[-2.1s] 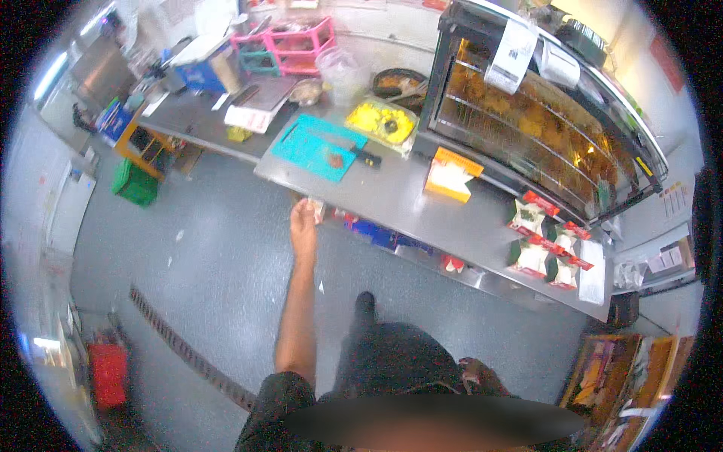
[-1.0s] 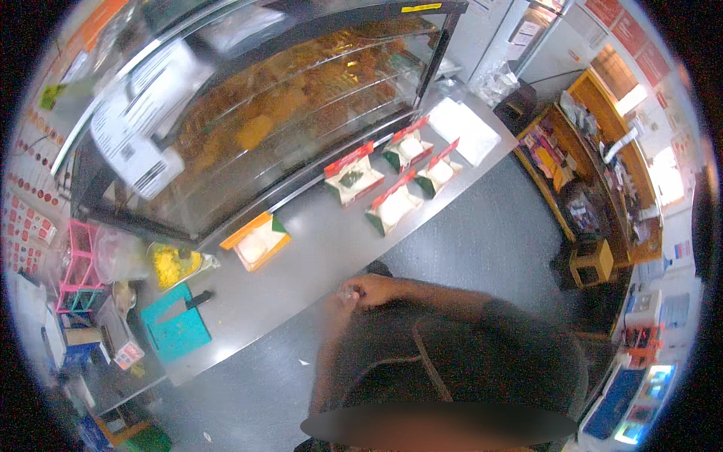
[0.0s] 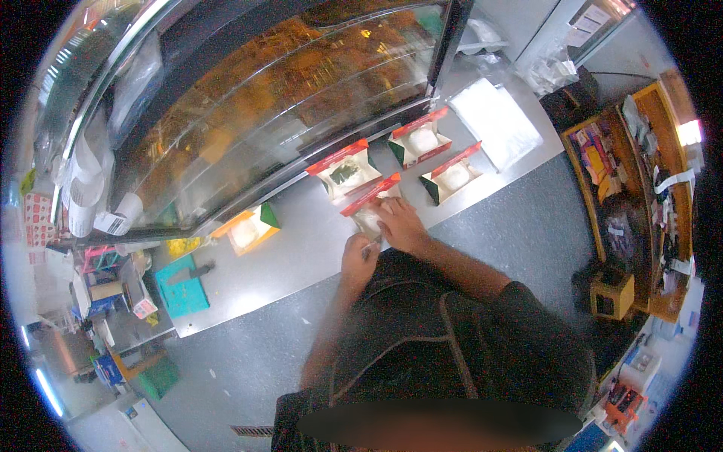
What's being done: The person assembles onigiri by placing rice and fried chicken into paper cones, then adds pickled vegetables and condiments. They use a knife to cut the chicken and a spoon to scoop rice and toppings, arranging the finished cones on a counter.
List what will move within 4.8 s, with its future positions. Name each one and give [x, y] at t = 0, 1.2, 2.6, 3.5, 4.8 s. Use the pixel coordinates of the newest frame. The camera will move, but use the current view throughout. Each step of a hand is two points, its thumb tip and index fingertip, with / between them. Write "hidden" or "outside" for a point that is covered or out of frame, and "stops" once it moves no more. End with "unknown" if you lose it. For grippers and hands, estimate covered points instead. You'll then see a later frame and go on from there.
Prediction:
left hand: [376, 247]/[370, 241] [337, 303]/[325, 300] [299, 377]/[305, 376] [90, 304]/[89, 303] [71, 249]/[69, 244]
right hand: [383, 225]/[374, 206] [444, 186]/[460, 172] [234, 373]/[246, 364] [151, 326]/[154, 321] [148, 317]/[150, 308]

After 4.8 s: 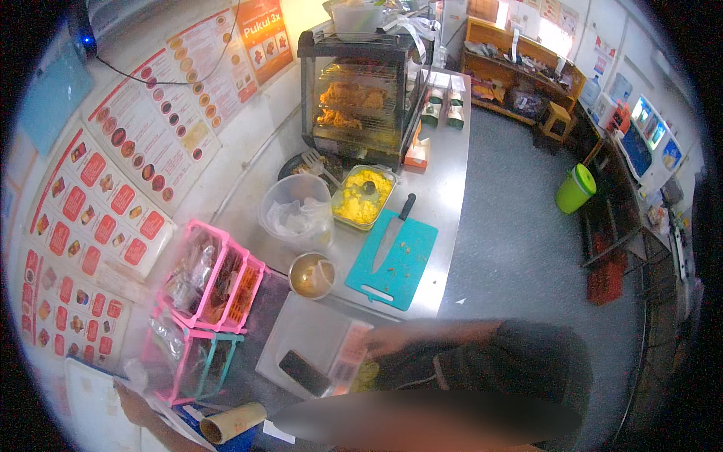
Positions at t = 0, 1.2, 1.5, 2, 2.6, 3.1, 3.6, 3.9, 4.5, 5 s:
metal cup stuffed with plastic gloves: [253, 389] [253, 389] [253, 389] [253, 389] [253, 389] [253, 389] [251, 381] [239, 383] [250, 390] [245, 385]
clear plastic glove: hidden [292, 352] [358, 363] [349, 363] [373, 373] [378, 339] [375, 336] [379, 337] [379, 338] [391, 343]
left hand: [122, 386]/[115, 383] [322, 366]/[320, 347] [328, 367]/[306, 358] [323, 382]/[328, 374] [331, 379]/[333, 384] [280, 407]/[277, 404] [258, 385]/[272, 382] [259, 373]/[259, 382] [255, 369]/[246, 367] [241, 369]/[234, 367]
right hand: [367, 359]/[355, 353] [364, 371]/[338, 341] [357, 353]/[352, 347] [347, 332]/[352, 334] [377, 348]/[360, 348] [376, 319]/[367, 322] [365, 321]/[366, 320] [374, 319]/[368, 320] [369, 322]/[367, 322] [366, 331]/[361, 323]

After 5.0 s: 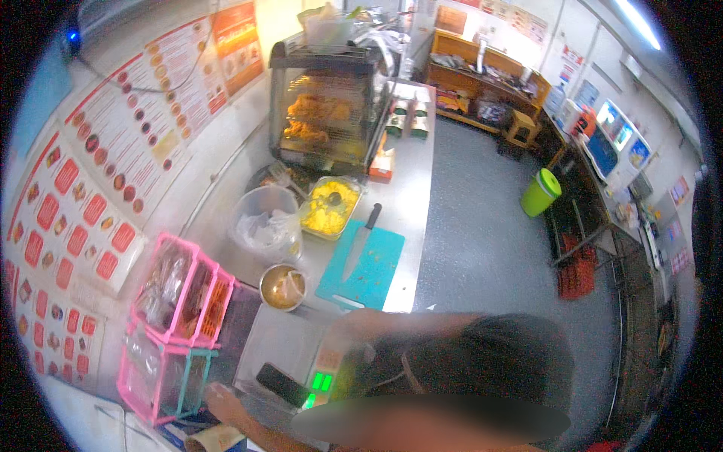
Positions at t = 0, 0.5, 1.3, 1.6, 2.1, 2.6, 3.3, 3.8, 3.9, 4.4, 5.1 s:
clear plastic glove: [367, 350] [379, 354] [445, 264] [458, 238] [463, 202] [433, 164] hidden hidden hidden hidden hidden
sliding glass door of the food warmer: hidden hidden [374, 105] [374, 105] [374, 105] [374, 105] [374, 105] [374, 105] [374, 105] [369, 104] [389, 78]
left hand: [218, 385]/[210, 383] [364, 349]/[355, 340] [439, 253]/[434, 252] [451, 238]/[447, 236] [472, 213]/[475, 206] [444, 170]/[438, 162] [420, 159]/[411, 155] [419, 164]/[415, 165] [416, 167]/[411, 166] [419, 199]/[414, 196] [410, 202]/[404, 203]
right hand: [340, 340]/[334, 332] [356, 350]/[353, 333] [435, 264]/[421, 248] [468, 235]/[466, 224] [468, 230]/[464, 230] [435, 161]/[418, 169] [399, 153]/[387, 155] [380, 149]/[368, 142] [374, 150]/[360, 138] [360, 135]/[357, 127] [349, 155]/[340, 153]

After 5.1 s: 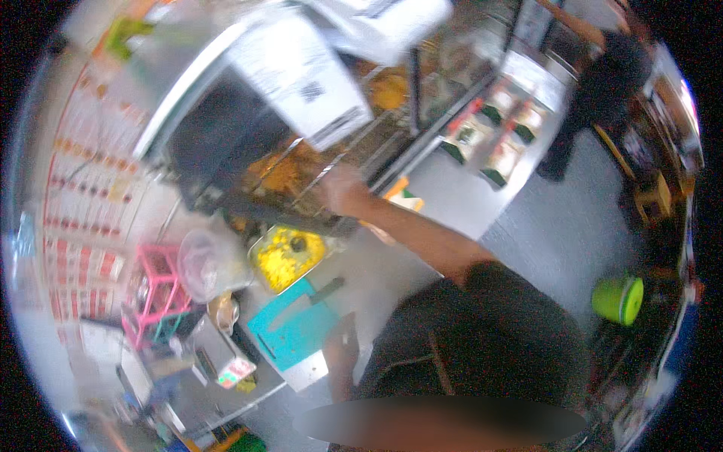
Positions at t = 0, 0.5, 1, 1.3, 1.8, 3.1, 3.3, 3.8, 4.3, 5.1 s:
small fried chicken piece: hidden hidden hidden hidden [353, 176] [285, 333] stops
left hand: [352, 323]/[351, 314] [354, 324]/[355, 317] [355, 307]/[356, 299] [360, 315]/[359, 308] [373, 321]/[372, 312] [340, 386]/[333, 377] [318, 379]/[310, 375] [279, 353]/[271, 355] [308, 381]/[299, 384] [336, 374]/[325, 371]
right hand: [329, 200]/[324, 186] [303, 180]/[297, 170] [301, 176]/[296, 167] [310, 175]/[304, 167] [344, 180]/[341, 171] [290, 339]/[288, 332] [289, 313]/[281, 305] [325, 167]/[326, 152] [293, 167]/[296, 160] [309, 159]/[312, 154]

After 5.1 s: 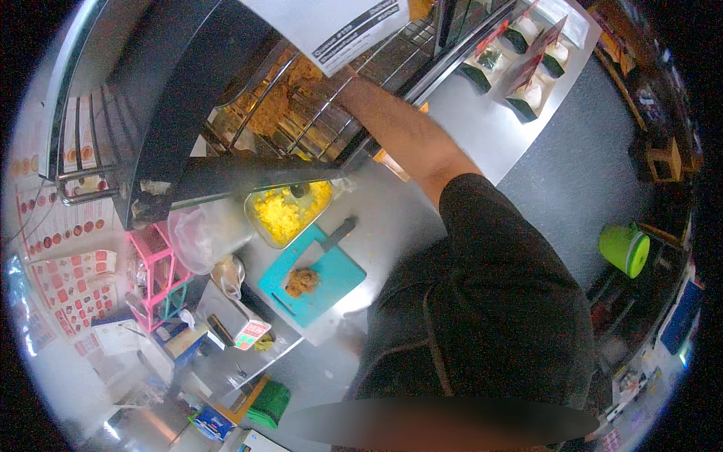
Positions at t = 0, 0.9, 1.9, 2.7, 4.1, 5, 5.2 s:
small fried chicken piece: [295, 286] [295, 286] [294, 296] [295, 296] [295, 300] stops
rounded fried chicken piece: hidden [350, 103] [305, 257] stops
elongated fried chicken piece: hidden [364, 100] [333, 275] [323, 270] [320, 279] stops
dark stone pestle: hidden hidden hidden hidden [285, 194] [299, 301] [291, 306]
left hand: [352, 319]/[341, 317] [360, 334]/[351, 328] [307, 298]/[290, 297] [311, 296]/[294, 293] [313, 306]/[296, 300] [323, 338]/[314, 336] [326, 337]/[317, 335]
right hand: [301, 88]/[305, 82] [356, 102]/[361, 83] [335, 245]/[309, 239] [331, 268]/[321, 258] [268, 196]/[268, 159] [309, 303]/[291, 291] [306, 310]/[285, 300]

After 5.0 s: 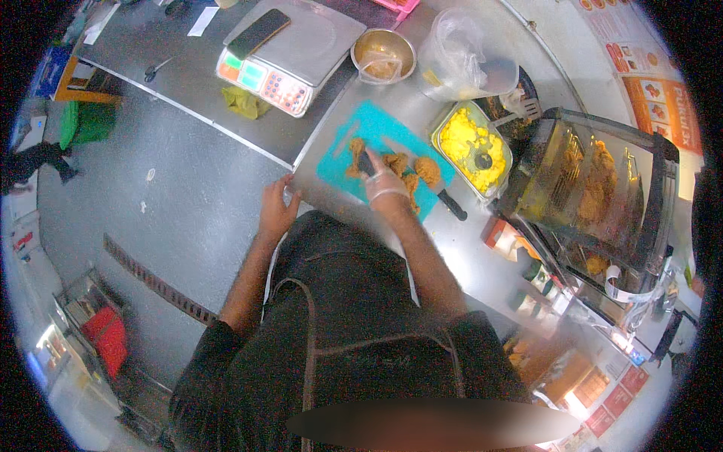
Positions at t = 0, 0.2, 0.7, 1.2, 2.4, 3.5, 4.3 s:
small fried chicken piece: [356, 156] [356, 156] [356, 156] [356, 156] [334, 156] [523, 295] hidden
dark stone pestle: [366, 163] [366, 158] [360, 147] [359, 161] [399, 137] stops
left hand: [298, 194]/[291, 179] [302, 199]/[295, 184] [310, 193]/[304, 178] [320, 191]/[314, 178] [312, 176]/[310, 161] [413, 244]/[418, 233] [364, 186]/[366, 168]
right hand: [364, 175]/[371, 148] [361, 176]/[367, 146] [355, 157]/[361, 133] [350, 178]/[351, 154] [325, 170]/[325, 149] [526, 292]/[526, 285] [468, 206]/[471, 194]

